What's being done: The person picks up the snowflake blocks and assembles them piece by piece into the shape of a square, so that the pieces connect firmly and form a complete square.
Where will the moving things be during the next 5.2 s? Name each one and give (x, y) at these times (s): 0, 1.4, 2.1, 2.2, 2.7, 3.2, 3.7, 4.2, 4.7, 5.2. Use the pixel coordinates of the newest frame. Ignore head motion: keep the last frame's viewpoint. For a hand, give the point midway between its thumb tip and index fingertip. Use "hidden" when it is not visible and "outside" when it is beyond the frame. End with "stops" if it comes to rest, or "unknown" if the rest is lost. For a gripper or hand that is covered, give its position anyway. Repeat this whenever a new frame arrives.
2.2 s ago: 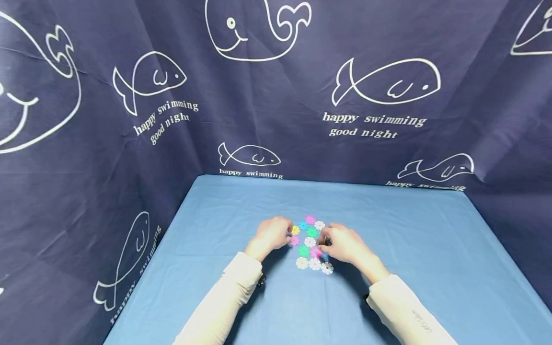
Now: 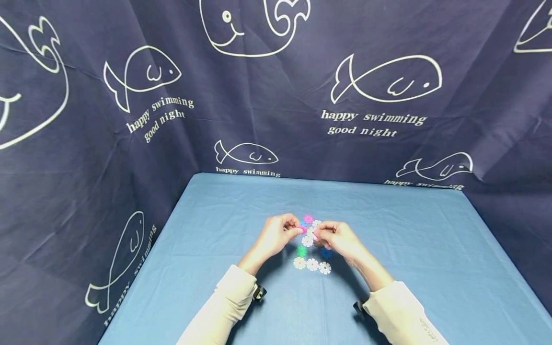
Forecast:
magenta snowflake block: (302, 230) (305, 231) (299, 228) (299, 229) (299, 226) (300, 226) (301, 228) (302, 231) (299, 231) (289, 230)
pink snowflake block: (314, 233) (311, 232) (307, 230) (306, 230) (306, 227) (308, 226) (308, 227) (306, 235) (307, 238) (300, 239)
white snowflake block: (312, 265) (312, 265) (312, 263) (312, 257) (318, 228) (318, 227) (317, 228) (316, 236) (316, 237) (307, 237)
right hand: (321, 235) (320, 240) (319, 263) (319, 257) (327, 229) (326, 228) (325, 230) (324, 238) (322, 240) (323, 254)

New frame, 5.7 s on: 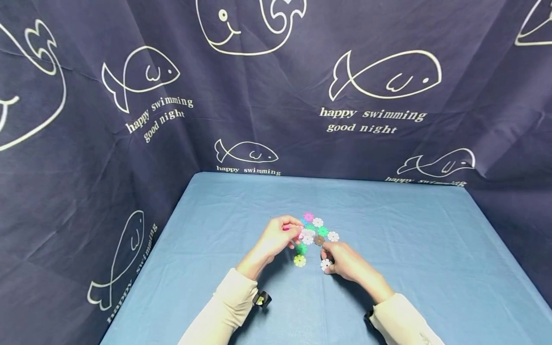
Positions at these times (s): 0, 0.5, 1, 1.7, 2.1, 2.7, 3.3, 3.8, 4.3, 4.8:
magenta snowflake block: (287, 227) (284, 226) (283, 224) (285, 228) (288, 231) (286, 245) (285, 259) (283, 258) stops
pink snowflake block: (298, 234) (296, 232) (295, 230) (297, 233) (299, 234) (298, 237) (295, 255) stops
white snowflake block: (306, 233) (304, 230) (304, 228) (306, 232) (307, 233) (304, 241) (302, 249) (300, 248) (299, 248) hidden
white snowflake block: (326, 265) (323, 235) (318, 231) (317, 235) (315, 237) (317, 236) (310, 243) stops
blue snowflake block: (327, 252) (327, 252) (327, 252) (327, 252) (327, 252) (327, 252) (327, 252) (328, 252) (320, 234) (317, 237)
left hand: (308, 229) (305, 227) (304, 226) (305, 229) (308, 231) (309, 231) (312, 246) stops
right hand: (330, 268) (327, 235) (324, 229) (324, 229) (323, 233) (325, 232) (325, 237) (335, 253) (326, 234) (325, 236)

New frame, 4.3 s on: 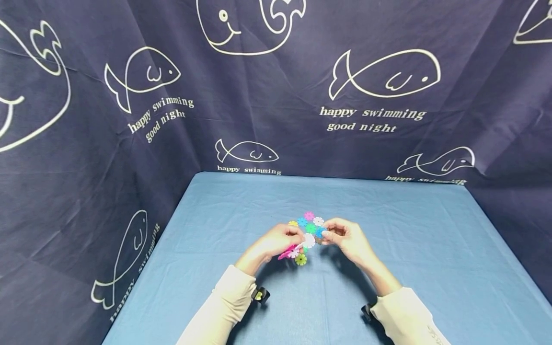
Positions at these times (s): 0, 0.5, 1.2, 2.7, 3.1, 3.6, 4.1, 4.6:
magenta snowflake block: (283, 256) (282, 255) (282, 255) (272, 253) (273, 254) (274, 254) (272, 254) (276, 258)
pink snowflake block: (293, 252) (293, 251) (293, 252) (282, 249) (283, 250) (285, 250) (283, 250) (287, 254)
blue snowflake block: (320, 233) (318, 235) (318, 237) (305, 234) (306, 233) (310, 236) (309, 238) (311, 242)
pale yellow snowflake block: (301, 259) (301, 259) (301, 259) (299, 258) (306, 263) (321, 232) (320, 235) (320, 238)
left hand: (310, 243) (311, 243) (311, 243) (300, 238) (301, 238) (305, 239) (303, 241) (306, 245)
right hand: (327, 233) (325, 234) (325, 236) (305, 261) (310, 261) (327, 230) (322, 232) (323, 235)

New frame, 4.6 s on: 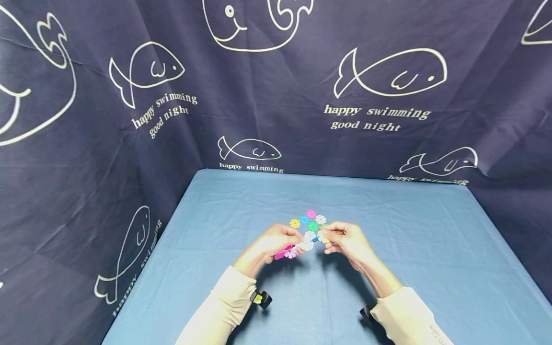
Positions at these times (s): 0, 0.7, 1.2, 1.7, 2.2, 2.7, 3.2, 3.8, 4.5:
magenta snowflake block: (279, 256) (280, 258) (277, 257) (261, 250) (279, 263) (288, 270) (290, 277) stops
pink snowflake block: (290, 252) (291, 254) (289, 253) (271, 243) (283, 252) (291, 258) (291, 264) stops
white snowflake block: (298, 248) (300, 250) (298, 249) (277, 236) (287, 243) (294, 249) (294, 254) stops
white snowflake block: (306, 244) (307, 247) (306, 246) (285, 231) (291, 234) (298, 238) (295, 243) stops
blue snowflake block: (315, 240) (315, 243) (314, 243) (292, 225) (295, 226) (301, 230) (298, 235) (297, 237) hidden
pale yellow snowflake block: (323, 236) (324, 241) (322, 241) (298, 220) (298, 218) (303, 222) (299, 226) (298, 230) (301, 233)
green snowflake block: hidden hidden hidden (303, 241) (309, 243) (315, 224) (310, 226) (308, 229) (309, 232)
left hand: (309, 243) (311, 245) (309, 243) (289, 231) (294, 234) (303, 235) (304, 229) (303, 231) (306, 234)
right hand: (327, 233) (325, 237) (322, 236) (306, 244) (312, 244) (321, 224) (318, 228) (314, 233) (315, 236)

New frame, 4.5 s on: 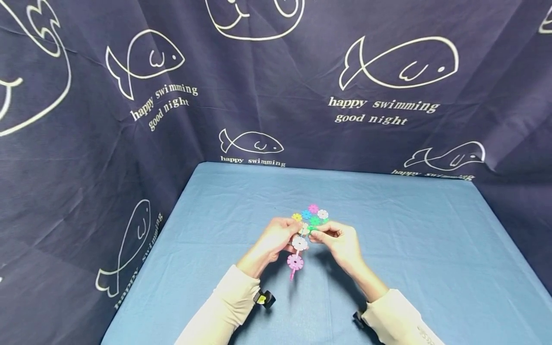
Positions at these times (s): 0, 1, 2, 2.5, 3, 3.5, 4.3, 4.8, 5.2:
magenta snowflake block: (292, 274) (298, 278) (296, 278) (296, 286) (309, 301) (314, 309) (307, 302) (306, 304) (307, 300)
pink snowflake block: (295, 262) (298, 266) (297, 266) (297, 273) (307, 285) (308, 293) (300, 286) stops
white snowflake block: (298, 252) (299, 256) (299, 255) (300, 261) (307, 272) (305, 281) (297, 275) stops
white snowflake block: (299, 242) (300, 245) (301, 245) (301, 251) (306, 260) (300, 269) (292, 263) stops
blue snowflake block: hidden (301, 236) (301, 235) (303, 242) (305, 249) (299, 259) (289, 253) stops
pale yellow snowflake block: (304, 229) (302, 229) (304, 227) (305, 232) (305, 242) (296, 250) (287, 245) stops
green snowflake block: (312, 228) (312, 226) (314, 225) (315, 231) (313, 239) (305, 246) (296, 239) stops
white snowflake block: hidden (336, 234) (326, 230) (325, 235) (323, 239) (314, 245) (305, 237) stops
left hand: (309, 230) (306, 232) (309, 229) (310, 235) (311, 240) (317, 243) (307, 236) stops
right hand: (318, 233) (342, 233) (333, 231) (331, 235) (327, 237) (319, 240) (326, 234) stops

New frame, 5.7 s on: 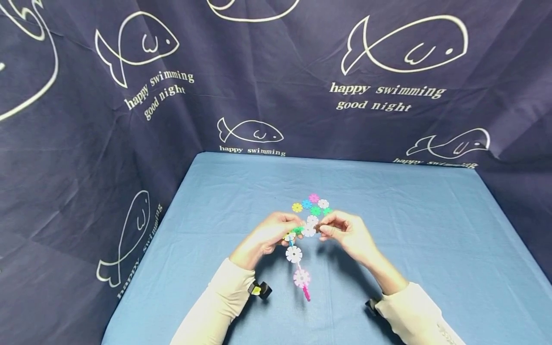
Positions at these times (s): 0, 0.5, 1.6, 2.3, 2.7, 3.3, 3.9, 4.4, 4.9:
magenta snowflake block: (307, 294) (313, 291) (305, 276) (304, 276) (305, 281) (312, 290) (330, 281) (330, 273) (330, 275)
pink snowflake block: (301, 278) (306, 277) (297, 262) (297, 262) (299, 267) (304, 277) (317, 275) (316, 267) (316, 268)
white snowflake block: (298, 266) (301, 265) (293, 252) (293, 251) (295, 256) (299, 266) (307, 269) (306, 262) (306, 263)
white snowflake block: (293, 254) (296, 254) (287, 241) (288, 240) (290, 245) (294, 255) (297, 263) (296, 257) (295, 258)
blue snowflake block: (291, 244) (293, 243) (283, 232) (285, 230) (288, 235) (290, 245) (288, 256) (286, 251) (286, 252)
pale yellow snowflake block: (290, 236) (291, 235) (281, 225) (283, 223) (286, 228) (286, 239) (278, 251) stops
green snowflake block: (298, 230) (299, 231) (289, 220) (292, 217) (295, 223) (294, 232) (283, 243) (282, 238) (281, 238)
white snowflake block: (309, 230) (309, 230) (298, 218) (301, 216) (304, 222) (305, 231) (290, 235) (287, 230) (287, 231)
brown snowflake block: (318, 228) (318, 228) (309, 215) (312, 214) (314, 220) (313, 226) (296, 228) (292, 223) (293, 223)
white snowflake block: (312, 221) (312, 221) (315, 224) (323, 215) (323, 221) (322, 225) (301, 222) (298, 216) (298, 216)
green snowflake block: (327, 212) (327, 212) (327, 212) (327, 212) (327, 212) (327, 212) (329, 213) (331, 215) (325, 226)
left hand: (311, 227) (312, 228) (301, 216) (303, 215) (306, 219) (311, 227) (305, 227) (300, 219) (298, 220)
right hand: (326, 228) (325, 228) (321, 225) (325, 213) (326, 218) (323, 221) (325, 211) (334, 217) (331, 225)

